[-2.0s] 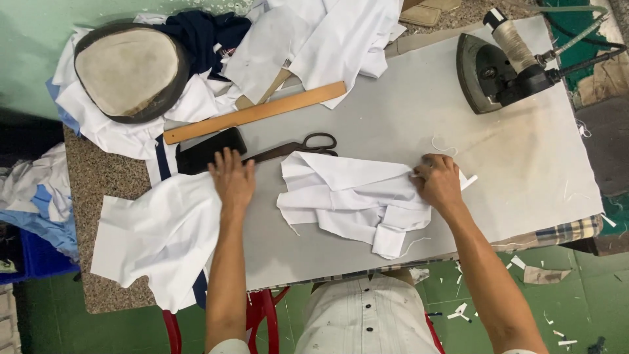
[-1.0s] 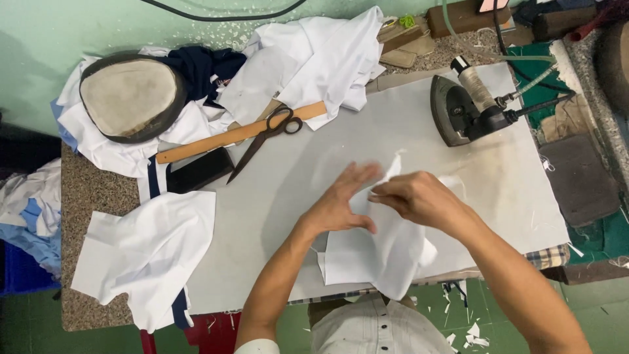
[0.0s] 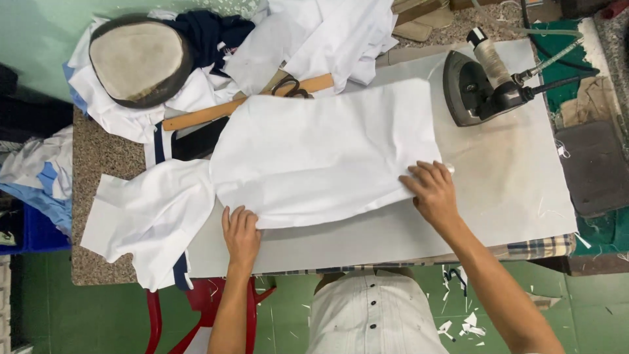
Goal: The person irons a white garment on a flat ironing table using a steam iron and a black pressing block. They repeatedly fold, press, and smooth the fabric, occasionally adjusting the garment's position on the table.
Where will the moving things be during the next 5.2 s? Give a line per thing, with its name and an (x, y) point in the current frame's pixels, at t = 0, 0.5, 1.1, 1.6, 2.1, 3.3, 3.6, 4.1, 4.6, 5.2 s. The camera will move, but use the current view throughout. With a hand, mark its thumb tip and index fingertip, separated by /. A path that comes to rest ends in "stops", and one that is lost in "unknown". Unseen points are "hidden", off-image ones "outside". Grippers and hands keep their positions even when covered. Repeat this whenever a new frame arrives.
white fabric sleeve piece: (329, 157) (293, 177) (291, 176) (331, 184) (323, 208) (332, 215) (335, 222) (336, 228) stops
left hand: (250, 221)/(255, 220) (322, 224)/(303, 192) (342, 182)/(342, 190) (288, 226)/(251, 218) (245, 269)/(241, 272) (286, 201)/(266, 184) (291, 243)/(267, 223) (279, 211)/(256, 195) (282, 209)/(257, 194) (285, 208)/(263, 194)
right hand: (419, 184)/(404, 179) (337, 166)/(323, 149) (473, 183)/(493, 171) (411, 216)/(424, 196) (413, 239)/(418, 214) (416, 205)/(428, 183) (407, 262)/(409, 237) (415, 200)/(414, 191) (427, 187)/(426, 175) (481, 141)/(496, 122)

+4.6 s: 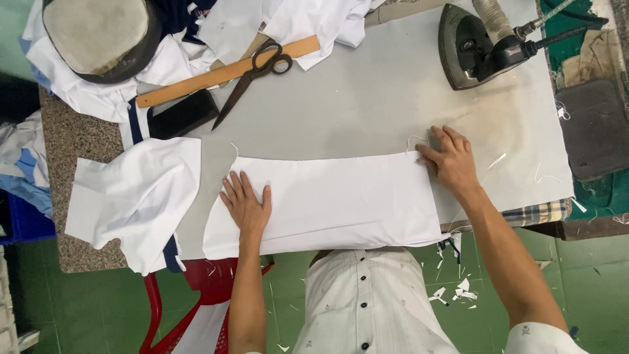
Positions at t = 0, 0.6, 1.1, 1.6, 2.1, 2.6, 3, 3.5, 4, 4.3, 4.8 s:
white fabric sleeve piece: (324, 205) (328, 202) (313, 197) (291, 205) (257, 233) (257, 233) (257, 233) (298, 221) (315, 201) (308, 201) (295, 223)
steam iron: (480, 44) (480, 44) (478, 35) (380, 170) (228, 203) (199, 217) (211, 212) (313, 189) (381, 168) (382, 169) (300, 179)
left hand: (268, 187)/(242, 173) (272, 186)/(247, 172) (482, 214)/(489, 186) (245, 206)/(227, 194) (160, 262)/(163, 241) (164, 302)/(162, 287) (174, 287)/(165, 274) (250, 197)/(226, 180) (250, 197)/(228, 181) (249, 196)/(227, 179) (245, 166)/(250, 151)
right hand: (419, 158)/(418, 146) (476, 106)/(493, 83) (474, 8)/(483, 8) (368, 177)/(364, 152) (206, 232)/(205, 210) (177, 248)/(180, 226) (177, 241)/(185, 219) (276, 194)/(294, 185) (351, 166)/(372, 159) (358, 169)/(374, 156) (270, 197)/(278, 179)

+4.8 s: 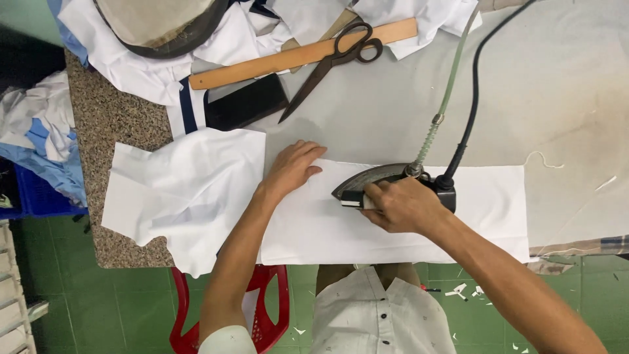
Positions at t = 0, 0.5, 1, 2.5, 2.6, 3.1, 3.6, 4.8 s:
white fabric sleeve piece: (383, 241) (408, 210) (385, 222) stops
black pressing block: (246, 102) (246, 102) (242, 107) (305, 192) (305, 194) (282, 222) (293, 277) (270, 270)
steam iron: (391, 192) (337, 182) (314, 161) (420, 188) (434, 189) (442, 207) (301, 224) (266, 220)
left hand: (319, 169)/(325, 152) (305, 159)/(298, 160) (278, 132)/(271, 90) (324, 192)/(308, 174) (324, 192)/(308, 174) (298, 223)/(278, 209) (308, 280)/(287, 270) (283, 270)/(261, 263)
right hand: (366, 214)/(371, 193) (309, 211)/(316, 189) (296, 191)/(299, 170) (397, 182)/(420, 179) (414, 182)/(437, 181) (422, 213)/(436, 193) (285, 249)/(282, 229) (244, 241)/(252, 224)

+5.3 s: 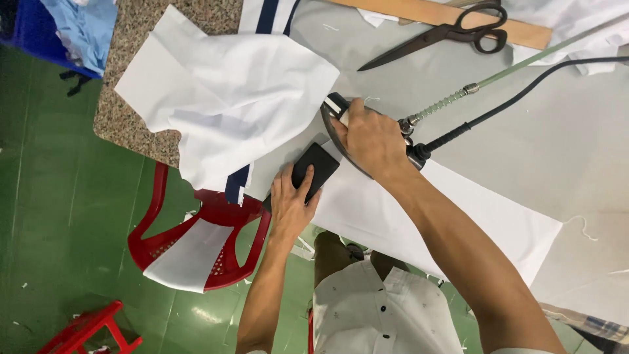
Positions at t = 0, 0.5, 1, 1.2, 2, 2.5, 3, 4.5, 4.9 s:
white fabric sleeve piece: (432, 218) (432, 218) (399, 205) (405, 212) (404, 212) (402, 212) (410, 217) (427, 220) (427, 220)
black pressing block: (304, 178) (340, 142) (338, 146) (338, 146) (338, 146) (338, 146) (338, 146) (338, 140) (372, 155)
steam iron: (366, 138) (448, 172) (478, 180) (494, 185) (480, 177) (524, 199) (555, 211) (513, 226) (534, 234)
left hand: (318, 187)/(313, 166) (388, 171)/(375, 153) (578, 249)/(543, 231) (593, 251)/(558, 233) (596, 259)/(566, 230) (596, 261)/(572, 238) (560, 317)/(555, 305) (363, 157)/(359, 129) (383, 174)/(400, 153)
right hand: (335, 124)/(357, 124) (435, 170)/(456, 165) (470, 189)/(490, 180) (489, 198)/(508, 189) (470, 191)/(489, 180) (521, 212)/(541, 205) (554, 226)/(574, 215) (540, 211)/(549, 228) (565, 220)/(575, 236)

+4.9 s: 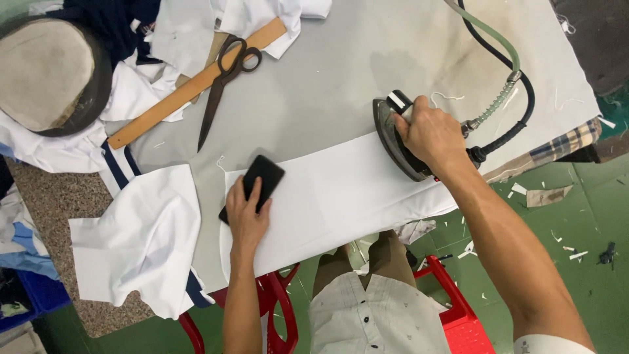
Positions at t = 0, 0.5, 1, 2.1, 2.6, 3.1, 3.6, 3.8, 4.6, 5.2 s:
white fabric sleeve piece: (334, 197) (334, 197) (334, 197) (334, 197) (334, 197) (334, 197) (331, 195) (330, 197) (294, 158) (300, 163)
black pressing block: (253, 191) (310, 163) (241, 212) (385, 143) (296, 122) (211, 115) (196, 101) stops
steam iron: (415, 136) (429, 130) (361, 146) (441, 91) (404, 33) (405, 19) outside stops
left hand: (268, 198)/(259, 176) (326, 175)/(323, 152) (261, 209)/(236, 206) (401, 161)/(401, 135) (311, 144)/(307, 116) (231, 133)/(218, 109) (238, 186)/(212, 183) (230, 191)/(225, 197) (247, 166)/(224, 155) (363, 148)/(331, 132)
right hand: (395, 118)/(419, 119) (402, 116)/(434, 112) (330, 169)/(340, 151) (420, 73)/(445, 63) (387, 14)/outside (427, 31)/outside (395, 139)/(394, 111) (398, 135)/(400, 127) (360, 134)/(356, 115) (428, 10)/outside

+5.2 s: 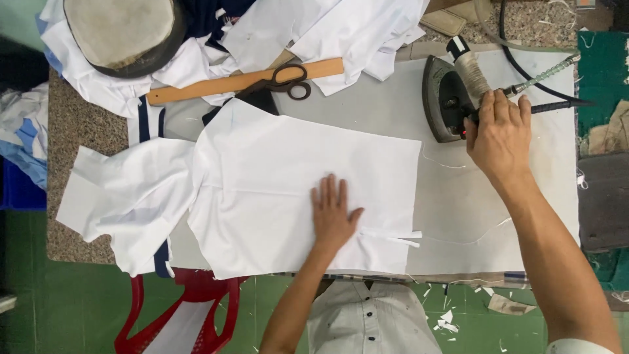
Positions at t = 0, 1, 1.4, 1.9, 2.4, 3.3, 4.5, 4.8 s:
white fabric sleeve piece: (305, 195) (277, 190) (288, 196) (299, 192) (286, 189) (291, 186) (304, 200) (312, 182)
steam iron: (462, 98) (334, 201) (364, 203) (428, 213) (376, 191) (434, 144) (499, 180) (504, 172)
left hand: (364, 206)/(343, 179) (415, 262)/(390, 254) (399, 252)/(392, 255) (318, 247)/(304, 244) (333, 244)/(310, 237) (334, 242)/(315, 233) (393, 231)/(386, 199) (427, 174)/(424, 167)
right hand: (468, 121)/(489, 92) (305, 219)/(302, 197) (336, 216)/(348, 204) (405, 228)/(413, 211) (348, 194)/(363, 180) (415, 124)/(440, 123) (498, 210)/(498, 184) (597, 83)/(592, 93)

